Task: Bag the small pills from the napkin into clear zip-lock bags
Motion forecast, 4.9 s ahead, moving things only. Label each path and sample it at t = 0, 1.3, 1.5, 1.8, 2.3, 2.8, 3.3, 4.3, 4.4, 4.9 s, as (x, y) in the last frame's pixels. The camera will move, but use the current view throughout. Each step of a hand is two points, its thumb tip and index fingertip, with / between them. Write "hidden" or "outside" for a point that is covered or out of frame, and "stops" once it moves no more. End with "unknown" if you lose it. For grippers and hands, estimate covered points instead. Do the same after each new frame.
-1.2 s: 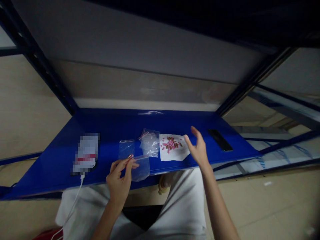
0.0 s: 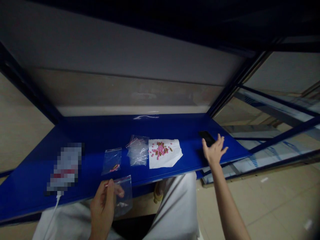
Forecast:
empty clear zip-lock bag: (121, 196) (118, 200) (119, 197) (115, 201) (119, 202) (118, 203) (136, 200) (137, 197) (135, 193) (137, 152)
left hand: (114, 182)/(117, 190) (111, 187)/(114, 193) (112, 188)/(115, 194) (107, 191)/(110, 196) (111, 191)/(113, 196) (111, 191)/(114, 196) (129, 184)/(129, 183) (132, 180)/(134, 180) (129, 177)/(131, 176) (119, 171)/(117, 162)
right hand: (203, 140)/(219, 135) (205, 143)/(214, 138) (196, 145)/(199, 138) (205, 140)/(212, 136) (205, 142)/(211, 137) (208, 142)/(215, 137) (163, 164)/(161, 161) (137, 178)/(139, 183) (133, 179)/(134, 179) (142, 144)/(147, 135)

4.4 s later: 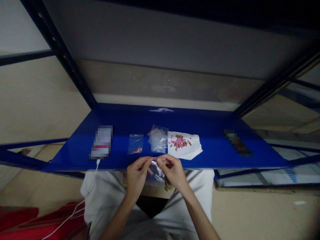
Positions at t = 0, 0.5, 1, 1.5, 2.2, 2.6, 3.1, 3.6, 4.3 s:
empty clear zip-lock bag: (157, 173) (158, 140) hidden hidden hidden hidden hidden hidden hidden
clear zip-lock bag used for pills: (135, 144) (136, 145) (144, 149) (158, 162) (153, 169) (155, 169) (155, 168) (163, 158) (160, 162)
left hand: (152, 159)/(153, 159) (141, 153)/(140, 146) (136, 155)/(137, 154) (150, 157)/(152, 158) (156, 173)/(157, 184) (156, 169)/(155, 183) (150, 168)/(152, 170) (163, 168)/(166, 167) (167, 168)/(168, 171)
right hand: (156, 162)/(155, 162) (163, 134)/(168, 126) (159, 156)/(160, 148) (168, 155)/(164, 157) (155, 178)/(152, 177) (153, 178)/(154, 179) (151, 177)/(153, 178) (168, 171)/(164, 162) (171, 169)/(164, 162)

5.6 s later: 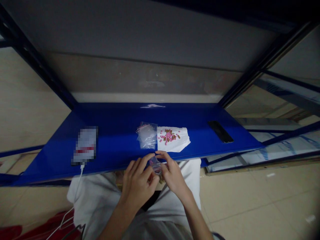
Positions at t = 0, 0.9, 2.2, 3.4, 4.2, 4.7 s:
clear zip-lock bag used for pills: (155, 166) (176, 134) (179, 136) stops
left hand: (150, 171)/(153, 176) (171, 145)/(168, 131) (174, 148)/(177, 139) (162, 141)/(163, 141) (158, 140)/(158, 137) (160, 137)/(160, 133)
right hand: (163, 164)/(156, 152) (187, 137)/(187, 134) (189, 137)/(189, 135) (185, 140)/(186, 141) stops

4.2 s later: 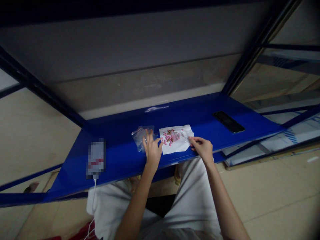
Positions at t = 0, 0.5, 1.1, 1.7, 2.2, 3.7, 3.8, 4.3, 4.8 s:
clear zip-lock bag used for pills: (182, 135) (182, 135) (182, 137) (184, 132) (181, 129) (180, 129) (181, 126) (167, 143) (157, 160)
left hand: (162, 142)/(162, 139) (163, 139)/(163, 135) (168, 137)/(168, 135) (178, 144)/(176, 139) (171, 144)/(173, 141) (170, 130)/(170, 126) (169, 131)/(169, 123) (168, 147)/(161, 135) (154, 151)/(154, 152)
right hand: (189, 137)/(190, 139) (189, 137)/(190, 138) (190, 137)/(191, 137) (194, 131)/(195, 132) (189, 128)/(192, 130) (189, 130)/(190, 129) (191, 130)/(193, 127) (179, 144)/(176, 136) (160, 149)/(155, 153)

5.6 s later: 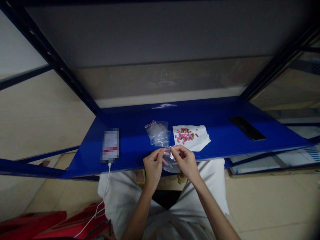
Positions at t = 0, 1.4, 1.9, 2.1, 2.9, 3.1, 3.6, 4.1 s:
clear zip-lock bag used for pills: (171, 159) (161, 136) (156, 139) (151, 141) (163, 154) (166, 160) (159, 167) (162, 164)
stack of clear zip-lock bags: (158, 133) (155, 130) (148, 137) (144, 137) stops
left hand: (163, 149)/(166, 150) (159, 134)/(159, 128) (144, 136)/(139, 128) (144, 138)/(141, 131) (160, 144)/(156, 146) (163, 149)/(162, 150) (161, 160)/(154, 161) (164, 165)/(162, 174)
right hand: (171, 149)/(170, 151) (161, 136)/(159, 130) (162, 140)/(163, 132) (155, 138)/(155, 131) (165, 143)/(162, 138) (167, 148)/(165, 149) (165, 169)/(163, 174) (165, 172)/(167, 180)

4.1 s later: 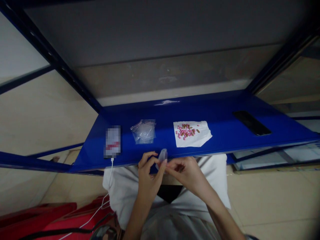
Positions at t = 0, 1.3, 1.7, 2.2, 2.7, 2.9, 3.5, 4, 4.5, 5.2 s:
clear zip-lock bag used for pills: (162, 159) (165, 150) (168, 155) (169, 158) (170, 144) (174, 143) (174, 144) (172, 143) stops
left hand: (163, 160)/(162, 168) (167, 159)/(171, 161) (167, 160)/(168, 164) (173, 161)/(175, 156) (174, 143)/(174, 136) (176, 141)/(176, 135) (175, 142)/(177, 136) (173, 141)/(175, 137) stops
right hand: (164, 166)/(167, 174) (173, 158)/(170, 160) (174, 155)/(175, 151) (171, 160)/(168, 161) (186, 139)/(186, 138) (186, 139)/(186, 139) (176, 139)/(173, 141) (187, 138)/(188, 136) (182, 136)/(181, 135) (187, 135)/(187, 133)

